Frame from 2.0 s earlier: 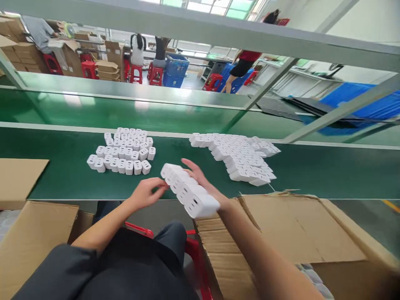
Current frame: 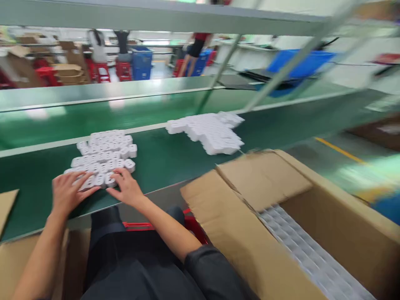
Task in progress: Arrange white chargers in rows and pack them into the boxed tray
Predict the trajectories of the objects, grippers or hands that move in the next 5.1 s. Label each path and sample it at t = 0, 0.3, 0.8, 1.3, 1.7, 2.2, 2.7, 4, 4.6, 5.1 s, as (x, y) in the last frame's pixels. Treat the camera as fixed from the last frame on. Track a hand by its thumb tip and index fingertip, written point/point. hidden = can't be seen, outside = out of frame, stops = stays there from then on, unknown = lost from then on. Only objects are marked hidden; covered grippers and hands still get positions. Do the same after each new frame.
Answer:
cardboard box flap: (262, 179) (262, 179) (262, 179) (267, 169) (266, 171) (268, 170) (272, 172) (264, 176) stops
row of white chargers: hidden hidden hidden (288, 228) (288, 228) (288, 228) (276, 229) (146, 185) (140, 172) (139, 169)
left hand: (97, 186)/(94, 173) (145, 187)/(151, 176) (244, 196)/(255, 179) (234, 173)/(243, 168) (235, 174)/(243, 169) (240, 178)/(240, 168) (244, 179)/(238, 167) (148, 196)/(149, 169) (148, 177)/(145, 164) (144, 176)/(139, 165)
right hand: (109, 189)/(110, 178) (219, 190)/(225, 177) (293, 208)/(294, 183) (275, 246)/(250, 218) (271, 245)/(242, 218) (259, 261)/(239, 225) (244, 245)/(227, 229) (148, 183)/(138, 182) (159, 168)/(155, 159) (149, 174)/(149, 161)

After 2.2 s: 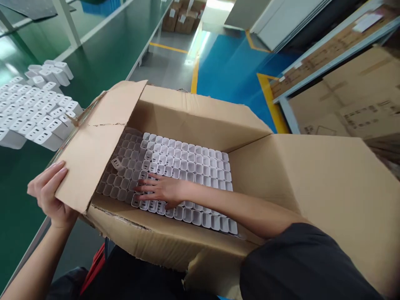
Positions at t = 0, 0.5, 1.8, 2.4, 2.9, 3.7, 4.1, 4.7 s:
cardboard box flap: (100, 142) (102, 141) (102, 152) stops
row of white chargers: (149, 192) (146, 190) hidden outside outside hidden hidden hidden
row of white chargers: hidden hidden hidden hidden hidden hidden (143, 193) (147, 183)
left hand: (72, 188)/(65, 172) (75, 186)/(66, 171) outside outside outside outside (132, 222)/(130, 207) (134, 226)/(130, 211)
right hand: (165, 206)/(137, 200) (154, 203)/(136, 207) outside outside outside outside (197, 206)/(183, 191) (164, 194)/(140, 196)

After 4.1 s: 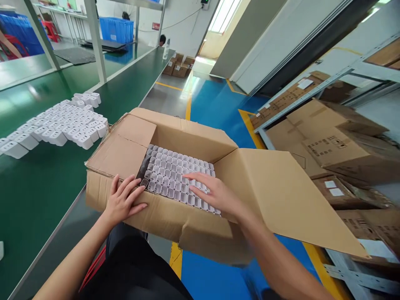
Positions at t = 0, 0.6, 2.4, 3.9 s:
row of white chargers: (154, 179) (152, 182) outside outside
left hand: (144, 201)/(145, 187) (145, 206)/(142, 195) outside outside
right hand: (191, 186)/(181, 178) (165, 192)/(147, 192) unknown

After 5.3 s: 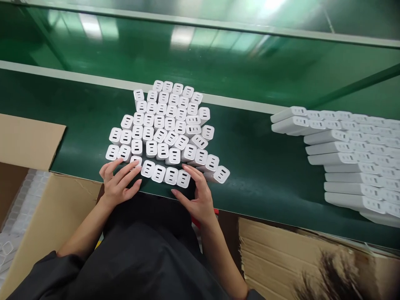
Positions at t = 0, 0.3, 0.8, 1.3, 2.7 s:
white charger: (136, 163) (136, 165) (136, 165) (136, 167) (140, 175)
left hand: (139, 177)/(140, 168) (139, 179)/(142, 170) (139, 179)/(142, 172) (132, 177)/(128, 172) (134, 183)/(135, 182)
right hand: (175, 188)/(184, 168) (174, 188)/(183, 167) (173, 188)/(180, 168) (156, 184)/(160, 162) (155, 183)/(155, 166)

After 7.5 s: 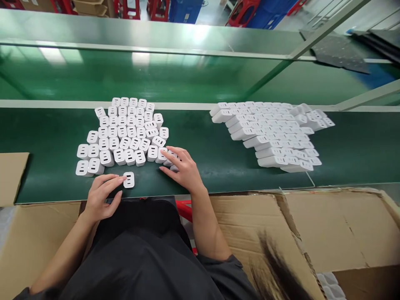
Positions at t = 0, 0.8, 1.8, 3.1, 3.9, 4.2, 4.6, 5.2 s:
row of white chargers: (166, 157) (163, 164) (163, 175) (157, 173) (157, 174) (154, 172) (156, 174) (211, 146)
left hand: (118, 190)/(123, 179) (156, 184)/(157, 160) (144, 187)/(153, 175) (141, 181)/(148, 165) (139, 182)/(144, 165) (136, 184)/(139, 164) (135, 184)/(136, 164) (116, 178)/(111, 171)
right hand: (162, 165)/(160, 152) (160, 169)/(157, 159) (175, 181)/(160, 166) (166, 184)/(167, 163) (162, 187)/(164, 164) (149, 184)/(142, 170) (152, 177)/(148, 170) (206, 142)/(210, 136)

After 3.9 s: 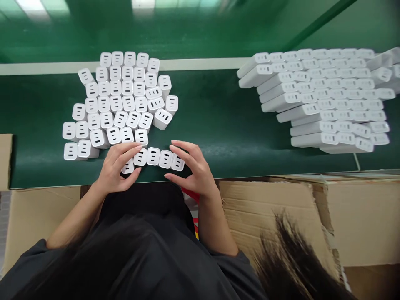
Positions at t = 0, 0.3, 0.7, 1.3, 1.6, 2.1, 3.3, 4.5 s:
row of white chargers: (159, 157) (156, 155) (158, 157) (231, 119) (242, 107) (247, 111) stops
white charger: (127, 165) (126, 165) (126, 165) (126, 165) (126, 165) (126, 165) (144, 166) (141, 165)
white charger: (141, 137) (141, 137) (141, 137) (141, 137) (141, 137) (141, 137) (170, 142) (171, 141)
white charger: (127, 135) (127, 135) (127, 135) (127, 135) (127, 135) (127, 139) (163, 157) (157, 162)
left hand: (138, 167)/(142, 148) (135, 169)/(135, 148) (133, 169)/(132, 147) (109, 164)/(101, 158) (108, 163)/(108, 158) (107, 154)/(111, 140) (153, 170)/(151, 152) (154, 175)/(157, 153)
right hand: (165, 173)/(168, 146) (150, 168)/(141, 153) (154, 161)/(149, 153) (225, 115)/(232, 105) (215, 111)/(223, 92) (137, 148)/(129, 138) (174, 159)/(163, 159) (173, 150)/(173, 134)

